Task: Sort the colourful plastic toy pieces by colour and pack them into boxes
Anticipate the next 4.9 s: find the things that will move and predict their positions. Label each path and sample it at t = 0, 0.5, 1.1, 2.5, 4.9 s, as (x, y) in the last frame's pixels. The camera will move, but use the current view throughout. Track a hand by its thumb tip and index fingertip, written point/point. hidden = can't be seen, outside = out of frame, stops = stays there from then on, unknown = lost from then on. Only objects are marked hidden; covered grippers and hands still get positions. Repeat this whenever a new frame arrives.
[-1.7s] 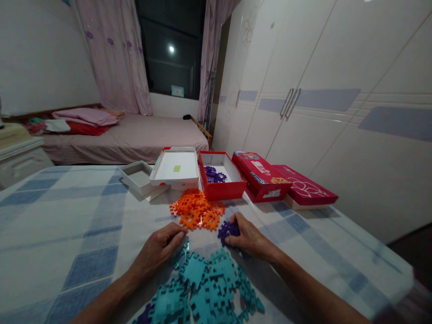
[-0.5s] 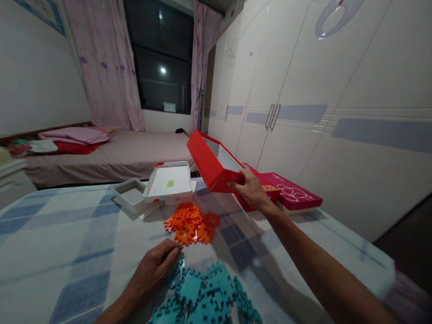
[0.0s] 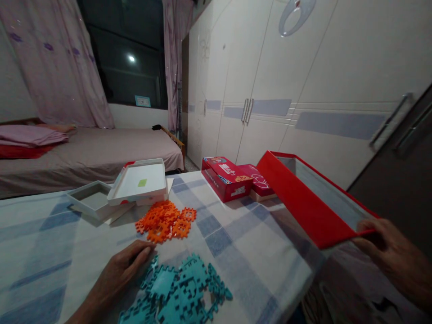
red box with white interior: (316, 200) (325, 240) (308, 222) (288, 219) (288, 219)
right hand: (351, 237)/(357, 232) (360, 285)/(366, 275) (335, 255)/(344, 251) (283, 216)/(283, 210) (342, 226)/(345, 228)

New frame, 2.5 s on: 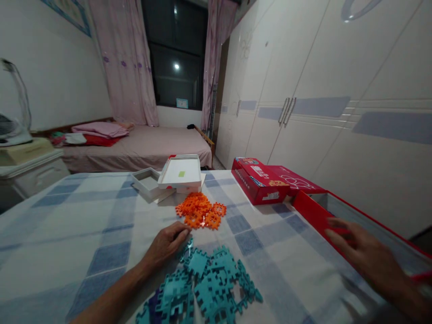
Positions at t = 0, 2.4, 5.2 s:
right hand: (329, 233)/(330, 226) (425, 266)/(431, 271) unknown

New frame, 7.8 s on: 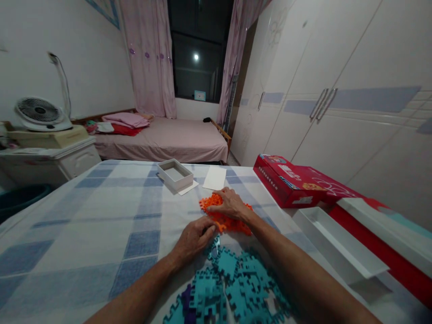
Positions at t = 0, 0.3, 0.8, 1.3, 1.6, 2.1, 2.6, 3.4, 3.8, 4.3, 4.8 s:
bunch of orange toy pieces: (216, 203) (223, 202) (312, 188) (336, 220) (353, 243) stops
bunch of orange toy pieces: hidden hidden (264, 221) (264, 221) (264, 221) (264, 221) (265, 219) (294, 211) (351, 239) hidden hidden
bunch of orange toy pieces: hidden hidden (238, 227) (238, 227) (238, 227) (238, 227) (238, 227) (238, 227) (238, 227) (238, 225) (257, 229)
right hand: (208, 209)/(212, 194) (215, 208)/(218, 196) (288, 189)/(294, 181) unknown

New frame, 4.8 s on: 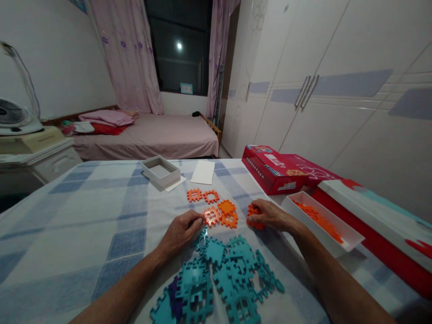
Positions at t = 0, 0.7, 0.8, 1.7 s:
bunch of orange toy pieces: (243, 217) (231, 216) (234, 216) (215, 214)
left hand: (204, 220)/(207, 225) (202, 220)/(206, 225) (203, 220)/(206, 225) (200, 218)/(204, 209)
right hand: (249, 218)/(252, 215) (227, 223)/(225, 203) (228, 223)/(228, 202) (213, 220)/(213, 211)

